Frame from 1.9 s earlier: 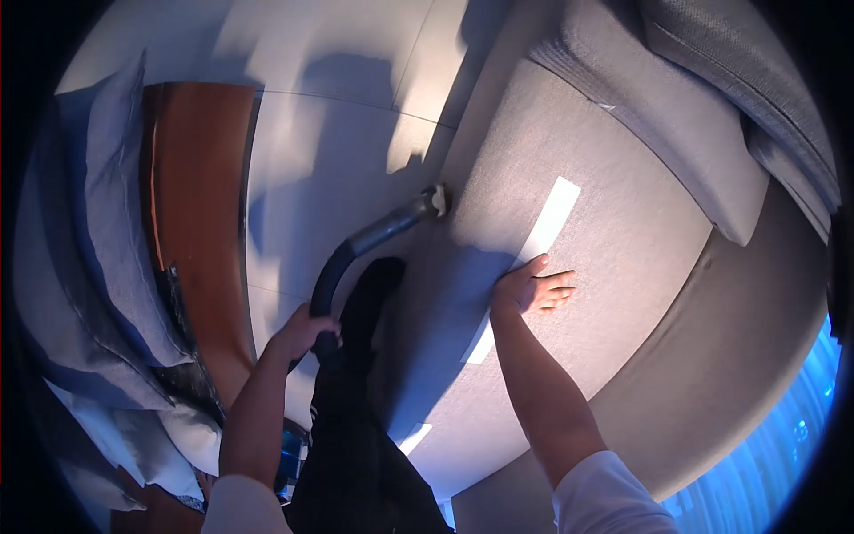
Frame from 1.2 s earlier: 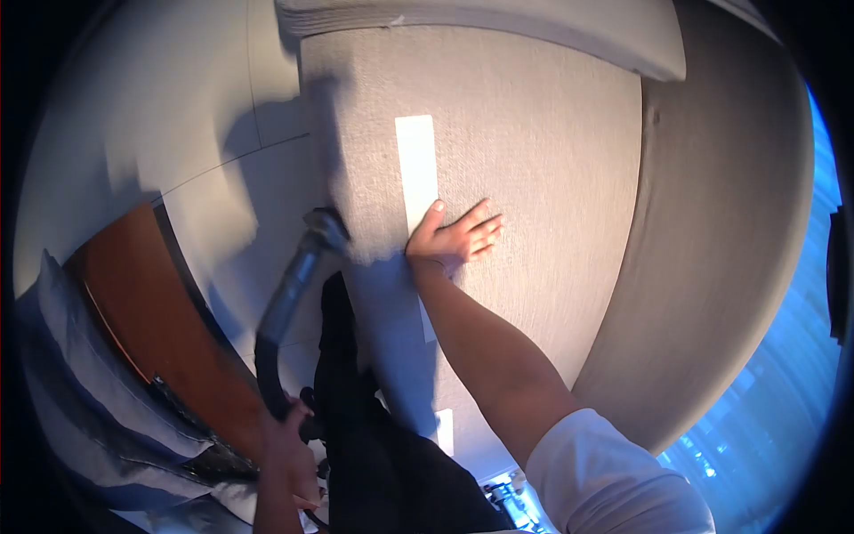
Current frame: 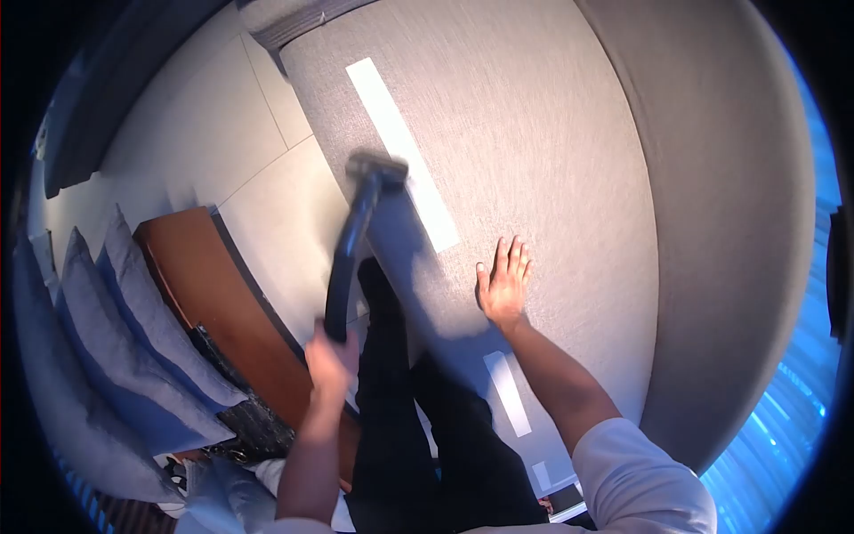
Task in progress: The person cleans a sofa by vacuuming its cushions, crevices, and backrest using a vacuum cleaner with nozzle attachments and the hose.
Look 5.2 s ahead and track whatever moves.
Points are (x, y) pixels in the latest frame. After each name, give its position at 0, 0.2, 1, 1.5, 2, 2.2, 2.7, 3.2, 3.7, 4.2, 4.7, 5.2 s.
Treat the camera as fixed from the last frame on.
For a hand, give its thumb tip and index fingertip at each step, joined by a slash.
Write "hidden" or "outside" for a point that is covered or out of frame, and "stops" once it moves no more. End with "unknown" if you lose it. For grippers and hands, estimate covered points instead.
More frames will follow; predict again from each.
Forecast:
grey vacuum brush nozzle: (371, 184) (354, 237) (341, 168) (411, 206) (392, 210) (390, 205) (426, 247) (377, 232) (381, 246) (403, 253) (424, 289) (408, 278)
black vacuum hose with curved handle: (338, 300) (330, 344) (312, 284) (350, 308) (353, 325) (356, 328) (355, 356) (338, 344) (345, 359) (359, 361) (355, 382) (358, 374)
left hand: (349, 324)/(333, 319) (342, 362)/(331, 361) (319, 299)/(311, 298) (351, 327)/(341, 318) (356, 342)/(346, 338) (362, 345)/(352, 342) (359, 371)/(350, 363) (354, 362)/(347, 359) (359, 374)/(351, 373) (365, 379)/(356, 374) (360, 394)/(352, 388) (366, 389)/(357, 387)
right hand: (475, 262)/(500, 235) (430, 182)/(461, 164) (442, 87)/(422, 98) (625, 130)/(611, 130) (397, 112)/(403, 113) (509, 84)/(512, 86) (433, 207)/(430, 210) (438, 205)/(446, 189) (435, 171)/(438, 174) (429, 191)/(426, 186) (441, 259)/(431, 248) (455, 153)/(505, 152)

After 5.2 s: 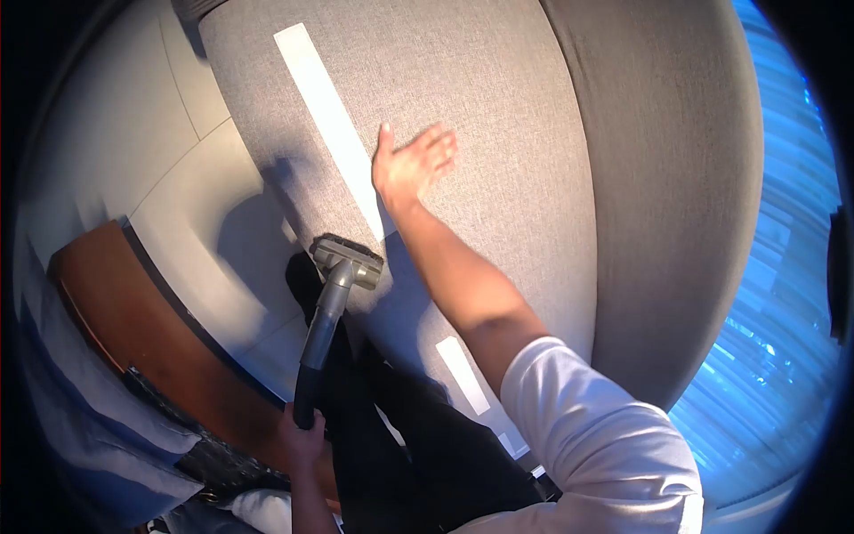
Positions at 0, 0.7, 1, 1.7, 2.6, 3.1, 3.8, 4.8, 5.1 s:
grey vacuum brush nozzle: (340, 278) (395, 221) (453, 195) (564, 174) (437, 178) (354, 168) (290, 139) outside (342, 66)
black vacuum hose with curved handle: (306, 394) (330, 339) (386, 299) (505, 222) (385, 279) (304, 301) (252, 280) (358, 54) (289, 173)
left hand: (318, 410)/(308, 408) (334, 362)/(318, 346) (382, 333)/(367, 316) (492, 255)/(479, 238) (398, 314)/(381, 314) (327, 312)/(310, 310) (282, 300)/(267, 300) (358, 84)/(337, 90) (298, 200)/(274, 201)
right hand: (387, 129)/(444, 126) (452, 217)/(472, 192) (488, 219)/(515, 218) (491, 229)/(507, 213) (485, 225)/(498, 213) (479, 211)/(509, 207) (377, 83)/(402, 58) (494, 95)/(528, 98) (494, 95)/(528, 96)

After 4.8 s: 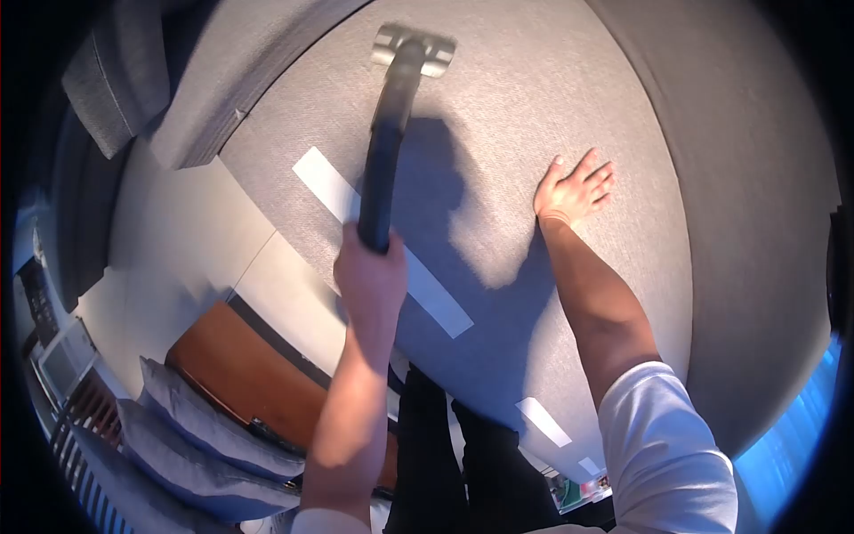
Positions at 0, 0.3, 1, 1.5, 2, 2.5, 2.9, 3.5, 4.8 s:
grey vacuum brush nozzle: (407, 68) (378, 176) (478, 16) (433, 39) (390, 78) outside (334, 68) (256, 149) (281, 242)
black vacuum hose with curved handle: (378, 194) (355, 314) (425, 128) (366, 160) (335, 209) outside (286, 203) (266, 281) (325, 343)
left hand: (388, 236)/(370, 244) (366, 342)/(347, 341) (437, 166)/(401, 166) (394, 200)/(372, 197) (370, 245)/(349, 237) (547, 19)/(506, 18) (312, 227)/(289, 221) (296, 302)/(290, 312) (334, 362)/(326, 361)

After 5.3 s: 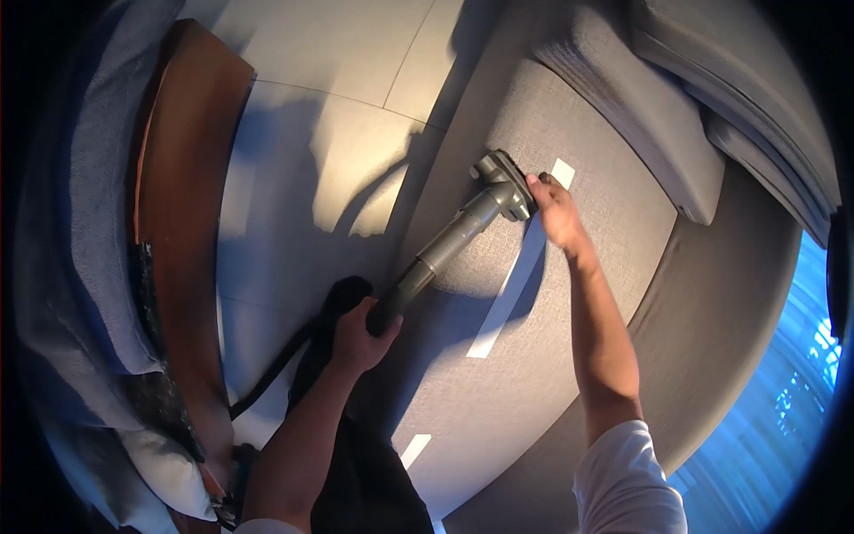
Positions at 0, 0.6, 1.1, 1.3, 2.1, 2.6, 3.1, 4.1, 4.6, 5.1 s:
grey vacuum brush nozzle: (491, 200) (473, 104) (419, 177) (410, 197) (530, 185) (504, 417) (499, 387) (371, 406) (400, 482) (363, 514)
black vacuum hose with curved handle: (398, 298) (359, 162) (333, 234) (328, 252) (426, 248) (453, 443) (444, 431) (303, 450) (397, 470) (361, 509)
left hand: (400, 319)/(384, 306) (364, 190)/(361, 204) (339, 261)/(339, 271) (334, 279)/(333, 286) (420, 304)/(402, 298) (444, 455)/(446, 446) (430, 448)/(427, 441) (303, 459)/(298, 451) (394, 474)/(403, 468) (357, 512)/(367, 508)
right hand: (533, 178)/(522, 194) (521, 184)/(553, 168) (522, 186)/(553, 166) (522, 183)/(553, 166) (537, 243)/(560, 223) (486, 425)/(509, 421) (475, 444)/(486, 448) (430, 439)/(451, 432) (393, 486)/(391, 492) (359, 510)/(354, 513)

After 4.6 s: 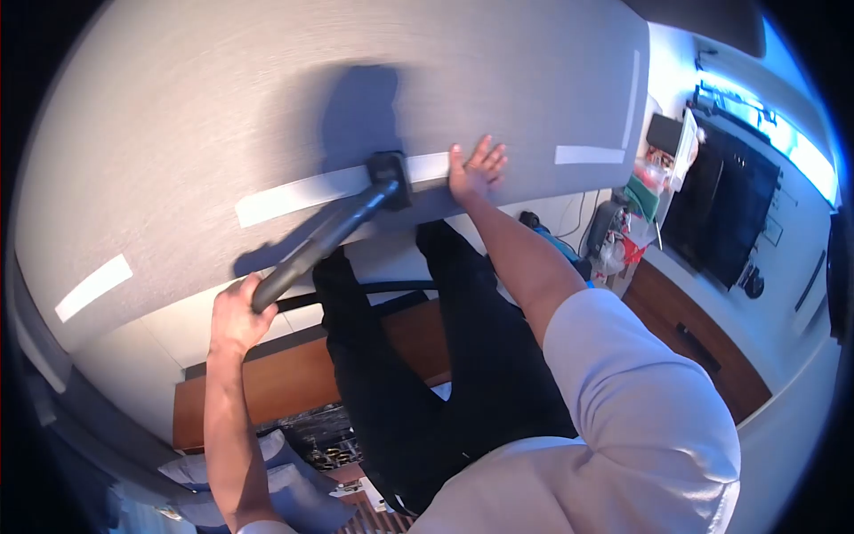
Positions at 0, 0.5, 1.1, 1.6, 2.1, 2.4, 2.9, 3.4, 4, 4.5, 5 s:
grey vacuum brush nozzle: (378, 194) (547, 180) (631, 172) (584, 157) (635, 151) (653, 136) (648, 68) (669, 57) (588, 17) (492, 42) outside
black vacuum hose with curved handle: (282, 278) (499, 216) (610, 191) (570, 191) (620, 171) (639, 147) (642, 105) (657, 77) (582, 75) (518, 146) outside
left hand: (270, 303)/(261, 289) (487, 237)/(484, 218) (601, 204)/(594, 189) (573, 207)/(566, 201) (622, 180)/(616, 170) (639, 155)/(631, 144) (650, 119)/(633, 110) (660, 90)/(647, 76) (594, 98)/(576, 99) (540, 151)/(521, 156) (555, 21)/(532, 21)
right hand: (456, 148)/(490, 138) (567, 163)/(581, 167) (619, 164)/(617, 167) (613, 153)/(616, 170) (604, 154)/(612, 171) stops

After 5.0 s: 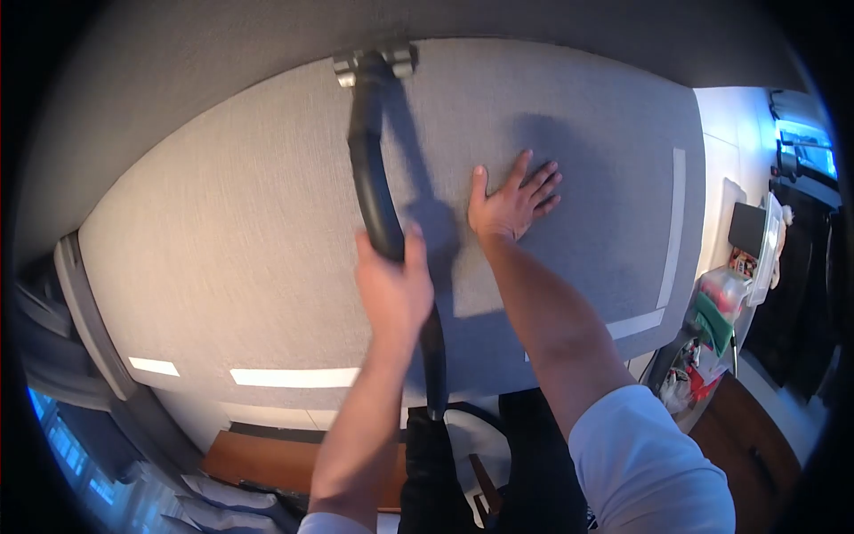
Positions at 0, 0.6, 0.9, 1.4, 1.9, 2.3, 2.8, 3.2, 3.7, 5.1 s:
grey vacuum brush nozzle: (371, 75) (453, 49) (337, 87) (222, 122) (151, 190) (331, 250) (642, 258) (613, 234) stops
black vacuum hose with curved handle: (376, 204) (458, 183) (337, 224) (224, 245) (167, 264) (362, 382) (552, 391) (573, 204) (649, 94) (696, 106)
left hand: (420, 230)/(398, 235) (478, 213)/(454, 222) (369, 242)/(361, 255) (254, 258)/(253, 266) (201, 268)/(206, 276) (384, 397)/(372, 397) (559, 459)/(552, 449) (581, 266)/(531, 247) (654, 113)/(626, 85) (695, 119)/(680, 92)
right hand: (481, 169)/(534, 153) (480, 172)/(532, 152) (479, 170)/(531, 153) (476, 165)/(531, 150) (478, 167)/(531, 150) (464, 203)/(506, 183) (631, 264)/(618, 255) (648, 230)/(665, 236) (632, 215)/(670, 241) (630, 216)/(665, 241)

